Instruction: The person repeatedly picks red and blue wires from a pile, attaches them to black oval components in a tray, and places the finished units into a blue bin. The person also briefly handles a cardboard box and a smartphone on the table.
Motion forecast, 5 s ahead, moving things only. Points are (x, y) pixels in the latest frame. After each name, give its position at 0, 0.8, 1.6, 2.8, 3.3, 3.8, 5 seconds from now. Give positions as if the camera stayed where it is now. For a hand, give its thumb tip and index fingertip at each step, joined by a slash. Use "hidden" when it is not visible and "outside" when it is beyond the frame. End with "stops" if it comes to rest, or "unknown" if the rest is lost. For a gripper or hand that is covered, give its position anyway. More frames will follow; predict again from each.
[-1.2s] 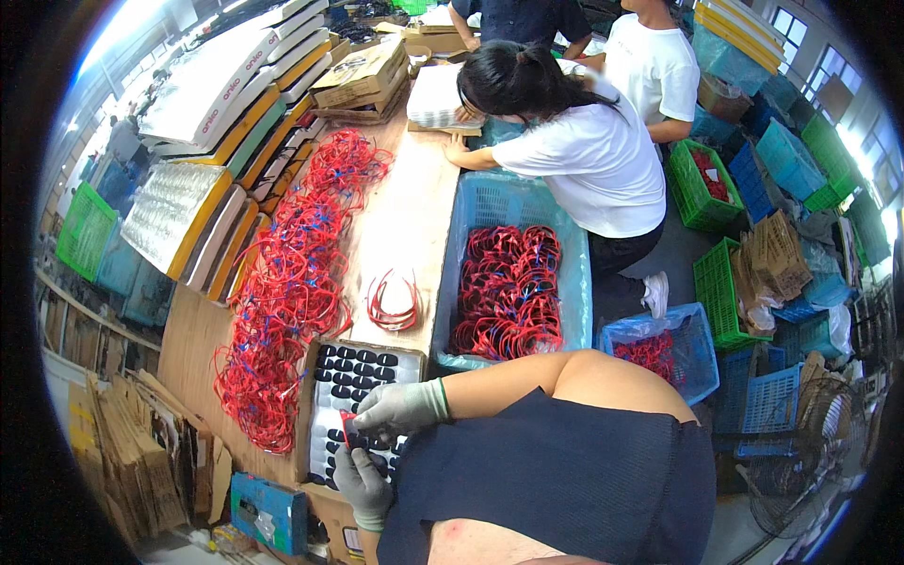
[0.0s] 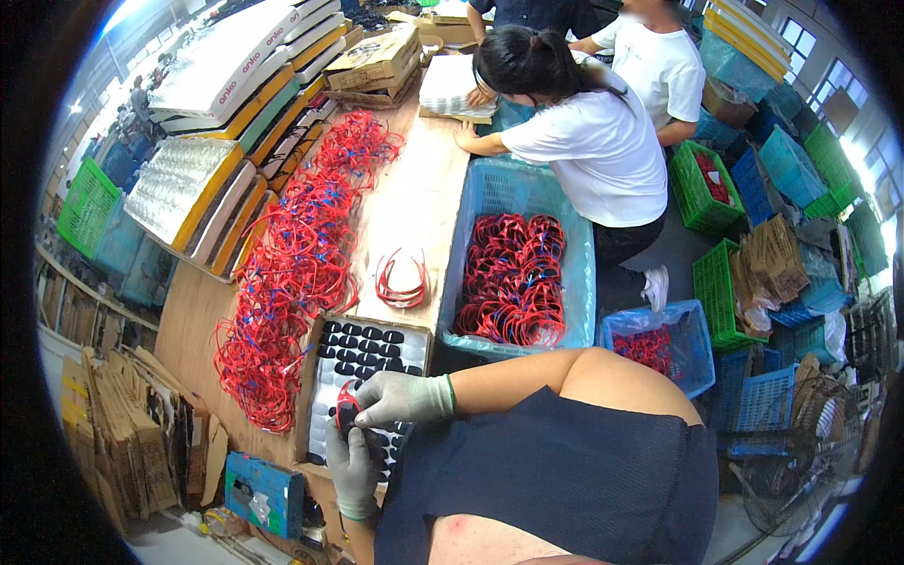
red sunglasses frame: (346, 405) (384, 424) (382, 365) (302, 364) stops
cardboard tray of black lenses: (364, 395) (364, 395) (364, 395) (370, 405) (370, 404) (370, 404) (335, 404)
pile of red and blue glasses frames: (299, 261) (299, 261) (299, 261) (299, 261) (299, 261) (295, 248) (319, 209)
left hand: (353, 427)/(354, 417) (376, 446)/(381, 435) (385, 442)/(380, 444) (359, 469)/(337, 480) (252, 418)/(247, 441) (258, 346)/(257, 347) (383, 468)/(374, 498)
right hand: (361, 423)/(361, 427) (387, 439)/(370, 406) (419, 370)/(408, 371) (430, 352)/(444, 320) (351, 338)/(338, 293) (318, 273)/(311, 246) (400, 343)/(396, 320)

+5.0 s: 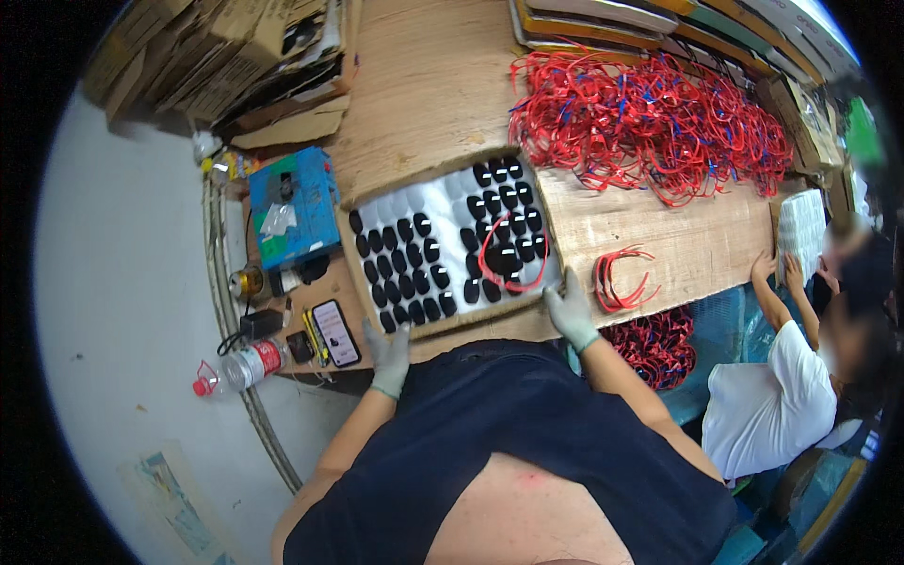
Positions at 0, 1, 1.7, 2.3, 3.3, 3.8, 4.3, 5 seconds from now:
cardboard tray of black lenses: (452, 243) (427, 182) stops
chair with pink backrest: hidden hidden hidden (454, 495) (453, 521) (452, 534) (476, 523) (541, 564)
left hand: (408, 323)/(369, 316) (394, 346)/(375, 341) (411, 369)/(407, 359) (454, 352)/(457, 338) (435, 409)/(422, 398) (457, 412)/(463, 403) (498, 424)/(499, 419) (540, 467)/(589, 436)
right hand: (550, 289)/(571, 267) (515, 305)/(526, 280) (509, 336)/(526, 321) (502, 470)/(501, 470) (467, 513)/(463, 511) (454, 517)/(451, 516) (460, 532)/(457, 523) outside

